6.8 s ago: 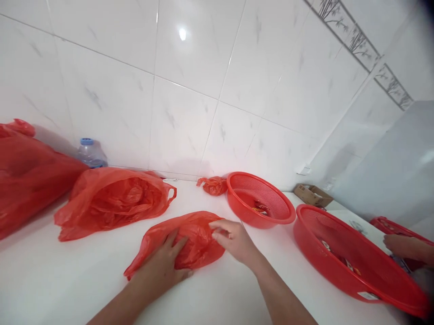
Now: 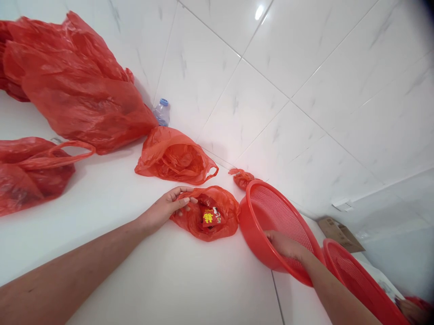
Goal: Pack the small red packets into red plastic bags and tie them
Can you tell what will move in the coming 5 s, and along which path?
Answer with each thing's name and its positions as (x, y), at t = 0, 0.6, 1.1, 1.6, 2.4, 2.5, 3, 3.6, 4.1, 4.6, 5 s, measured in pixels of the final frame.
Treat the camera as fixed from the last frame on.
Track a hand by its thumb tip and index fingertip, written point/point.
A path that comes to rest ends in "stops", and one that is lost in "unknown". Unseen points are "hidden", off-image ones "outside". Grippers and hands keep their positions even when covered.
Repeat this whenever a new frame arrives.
red plastic bag: (207, 214) (207, 214) (206, 213) (206, 212) (210, 212) (210, 212) (207, 211) (231, 206) (242, 197) (250, 202) (245, 213)
red plastic colander basket: hidden (279, 232) (283, 228) (284, 231) (286, 229) (288, 226) (287, 212) stops
small dark red packets: hidden (273, 233) (226, 206) (200, 207) (200, 207) (200, 207) (200, 207) hidden hidden hidden hidden
left hand: (191, 198)/(193, 192) (191, 198)/(194, 192) (190, 196)/(192, 187) (189, 195)/(192, 187) (191, 196)/(193, 187) (191, 196)/(193, 188) (190, 195)/(190, 186) (244, 162)/(239, 150) (255, 157)/(256, 146) (231, 145)/(229, 132) (218, 154)/(216, 131)

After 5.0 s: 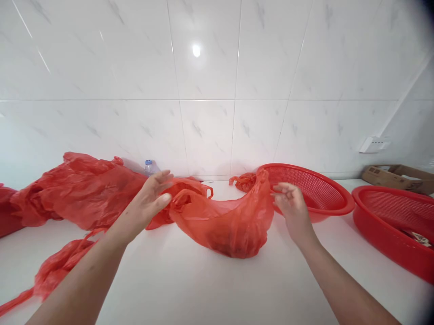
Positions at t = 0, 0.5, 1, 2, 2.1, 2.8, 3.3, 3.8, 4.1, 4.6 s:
red plastic bag: (226, 224) (224, 232) (219, 240) (221, 247) (220, 249) (218, 255) (219, 258) (220, 252) (220, 250) (220, 258)
left hand: (168, 193)/(170, 173) (209, 238)/(211, 210) (205, 213)/(207, 210) (209, 216)/(217, 215) (209, 217)/(215, 218) (211, 213)/(219, 225) (226, 227)/(219, 206) (217, 213)/(220, 212) (213, 215)/(215, 212) (221, 225)/(216, 223)

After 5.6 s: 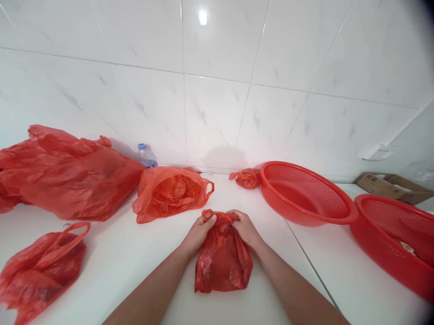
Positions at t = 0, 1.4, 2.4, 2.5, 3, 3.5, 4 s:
red plastic bag: (223, 255) (182, 264) (74, 257) stops
red plastic bag: hidden hidden hidden hidden (188, 206) (211, 227) (218, 210)
left hand: (218, 215)/(225, 217) (160, 275)/(173, 258) (175, 209)/(183, 202) (178, 197)/(180, 184) unknown
right hand: (229, 222)/(225, 217) (234, 221)/(230, 218) (211, 212)/(208, 197) (213, 212)/(208, 199) (198, 211)/(196, 196) (196, 194)/(197, 183) (238, 201)/(224, 204)

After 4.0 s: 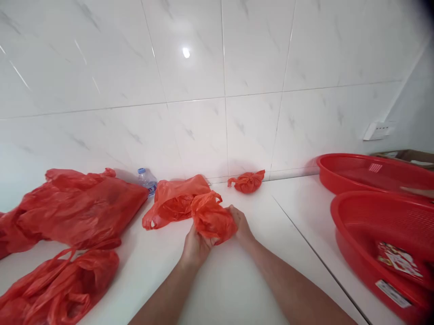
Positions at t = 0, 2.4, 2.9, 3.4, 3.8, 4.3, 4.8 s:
red plastic bag: (212, 219) (244, 237) (249, 247) (242, 237) (243, 247) (242, 242) (239, 241)
left hand: (204, 216)/(212, 214) (245, 254)/(252, 256) (222, 242)/(230, 238) (212, 255)/(208, 264) (232, 247)/(230, 233) (221, 258)/(227, 228) (237, 261)/(237, 239)

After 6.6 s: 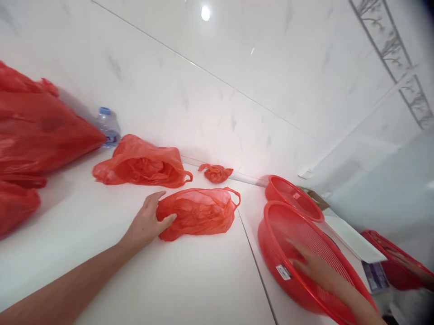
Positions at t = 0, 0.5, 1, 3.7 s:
small red and white packets: hidden hidden (293, 243) (192, 209)
left hand: (173, 213)/(166, 193) (173, 218)/(169, 197) (171, 220)/(168, 198) (168, 223)/(172, 202)

